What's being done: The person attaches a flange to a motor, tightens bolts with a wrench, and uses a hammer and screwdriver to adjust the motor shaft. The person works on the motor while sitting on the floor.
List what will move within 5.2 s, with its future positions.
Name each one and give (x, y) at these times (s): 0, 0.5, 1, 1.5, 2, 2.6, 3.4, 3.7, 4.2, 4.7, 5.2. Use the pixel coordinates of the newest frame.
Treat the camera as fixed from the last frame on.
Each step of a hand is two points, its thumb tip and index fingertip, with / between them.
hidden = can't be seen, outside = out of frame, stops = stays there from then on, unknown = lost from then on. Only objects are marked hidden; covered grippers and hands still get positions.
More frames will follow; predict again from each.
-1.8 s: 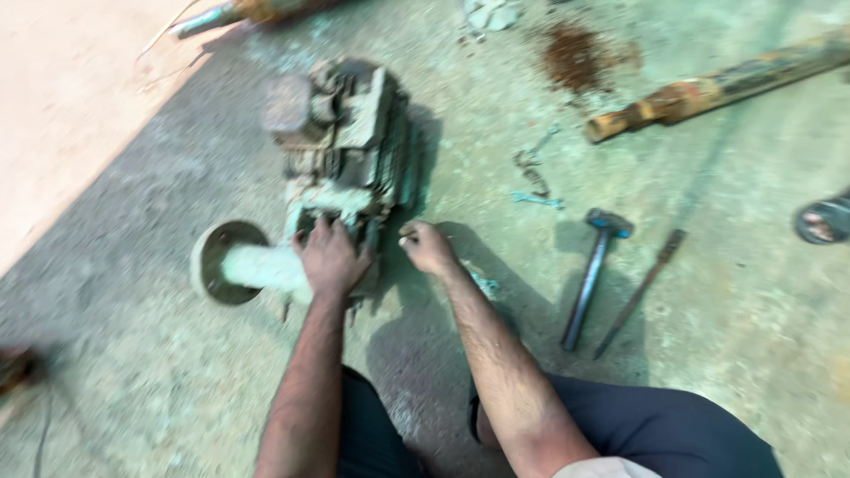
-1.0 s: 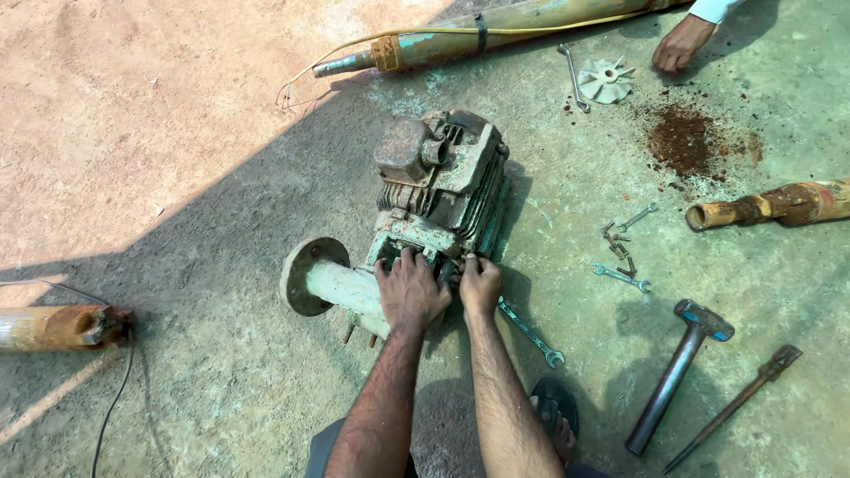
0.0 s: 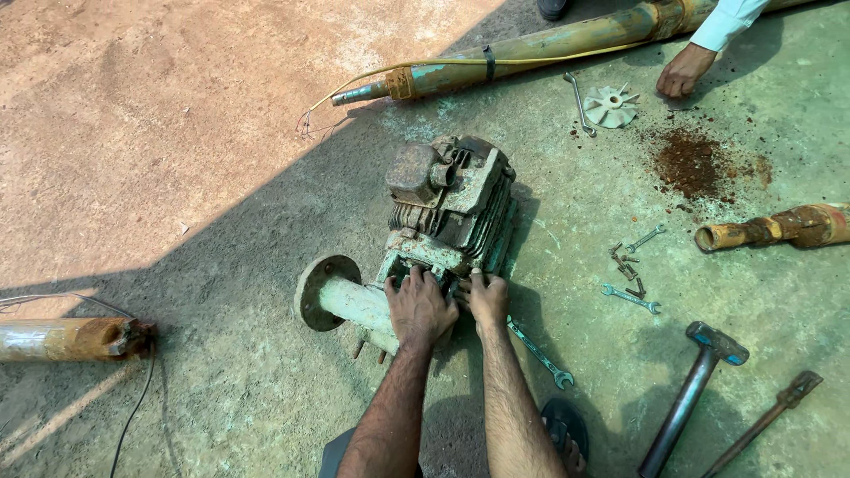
rusty electric motor with flanged pump housing: (434, 230) (434, 230) (434, 230) (434, 230) (434, 230) (434, 230) (410, 198) (413, 196) (393, 189) (390, 200) (409, 208)
small rusty bolt: (475, 272) (466, 271) (479, 266) (475, 270) (508, 293) (599, 241) (534, 231) stops
left hand: (451, 299)/(423, 282) (450, 296)/(422, 281) (460, 298)/(434, 270) (454, 287)/(426, 268) (454, 284)/(432, 262) (428, 327)/(424, 303) (415, 279)/(399, 263) (328, 251)/(317, 255) (278, 272)/(291, 284) (284, 253)/(288, 280) (279, 212)/(269, 240)
right hand: (472, 270)/(473, 276) (470, 270)/(473, 272) (482, 266)/(488, 273) (480, 279)/(480, 281) (511, 298)/(518, 293) (589, 267)/(597, 244) (449, 196)/(427, 175) (436, 191)/(441, 190) (445, 135)/(459, 127) (465, 158)/(473, 154) (502, 215)/(509, 209)

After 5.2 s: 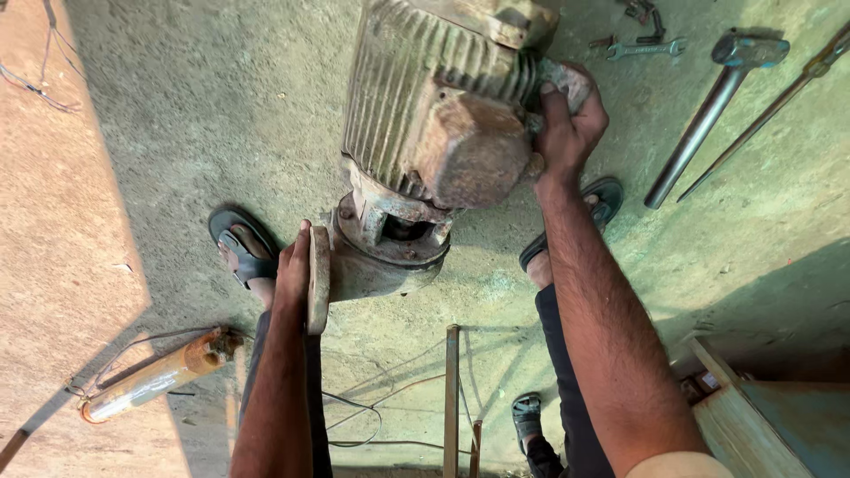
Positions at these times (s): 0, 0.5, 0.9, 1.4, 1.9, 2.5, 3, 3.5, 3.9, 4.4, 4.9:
rusty electric motor with flanged pump housing: (422, 139) (456, 141) (429, 139) (451, 143) (454, 156) (482, 176) (467, 119) stops
long rusty screwdriver: (764, 116) (764, 116) (764, 116) (764, 116) (764, 116) (764, 116) (764, 116) (764, 116) (764, 116) (832, 56) (825, 77)
left hand: (305, 228)/(322, 245) (318, 152)/(314, 196) (310, 144)/(315, 178) (324, 171)/(319, 217) (357, 251)/(344, 257) (451, 277)/(438, 242) (623, 344)/(602, 317) (600, 334)/(573, 318) (626, 132)/(586, 106) (624, 87)/(593, 57) (655, 79)/(630, 57)
right hand: (554, 80)/(558, 56) (611, 128)/(610, 113) (564, 156)/(552, 148) (594, 231)/(594, 223) (390, 314)/(403, 311) (495, 268)/(493, 267) (750, 325)/(747, 322) outside outside (820, 42)/(810, 43) (841, 39)/(818, 35)

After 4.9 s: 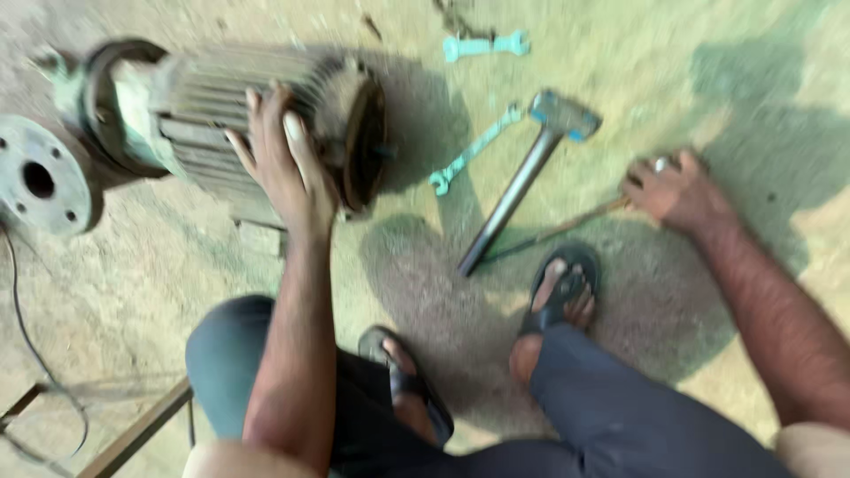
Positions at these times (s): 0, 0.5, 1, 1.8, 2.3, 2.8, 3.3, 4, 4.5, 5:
long rusty screwdriver: (591, 215) (658, 226) (532, 207) (541, 187) (538, 186) (547, 187) (530, 191) (533, 190) (531, 190) (540, 193)
left hand: (300, 117)/(293, 85) (556, 255)/(549, 237) (457, 179)/(472, 176) (454, 171)/(468, 163) (452, 169)/(467, 161) (453, 168)/(466, 162) (453, 169)/(464, 162) (454, 168)/(466, 164) (219, 96)/(178, 54) (229, 102)/(194, 67)
right hand: (656, 191)/(637, 179) (707, 239)/(718, 224) (607, 266)/(584, 220) (630, 217)/(593, 194) (630, 211)/(591, 193) (626, 232)/(607, 196) (610, 234)/(601, 208) (619, 223)/(603, 204) (616, 223)/(611, 206) (626, 232)/(624, 204)

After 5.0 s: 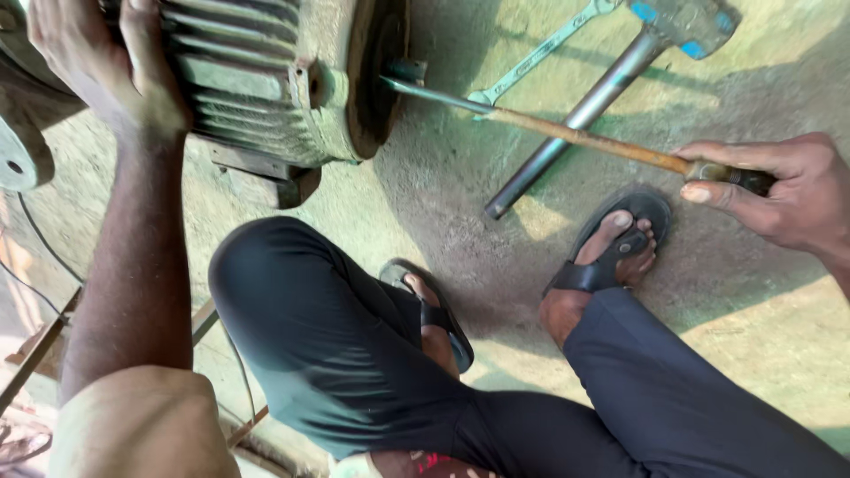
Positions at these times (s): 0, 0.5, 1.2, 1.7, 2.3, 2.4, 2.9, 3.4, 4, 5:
long rusty screwdriver: (582, 138) (598, 143) (601, 152) (578, 163) (587, 157) (583, 163) (544, 169) (544, 143) (538, 140) (560, 164)
left hand: (150, 24)/outside (161, 36)/outside (166, 37)/outside (155, 42)/(116, 8) (150, 44)/(101, 8) (141, 43)/(101, 10) (128, 29)/outside (113, 17)/(97, 22) (112, 10)/(98, 24) (104, 11)/outside
right hand: (691, 198)/(694, 160) (728, 182)/(706, 151) (716, 194)/(700, 158) (690, 220)/(687, 175) (701, 215)/(691, 175) (700, 212)/(691, 171) (659, 232)/(649, 196) (642, 221)/(627, 189) (634, 216)/(619, 186) (635, 237)/(617, 203)

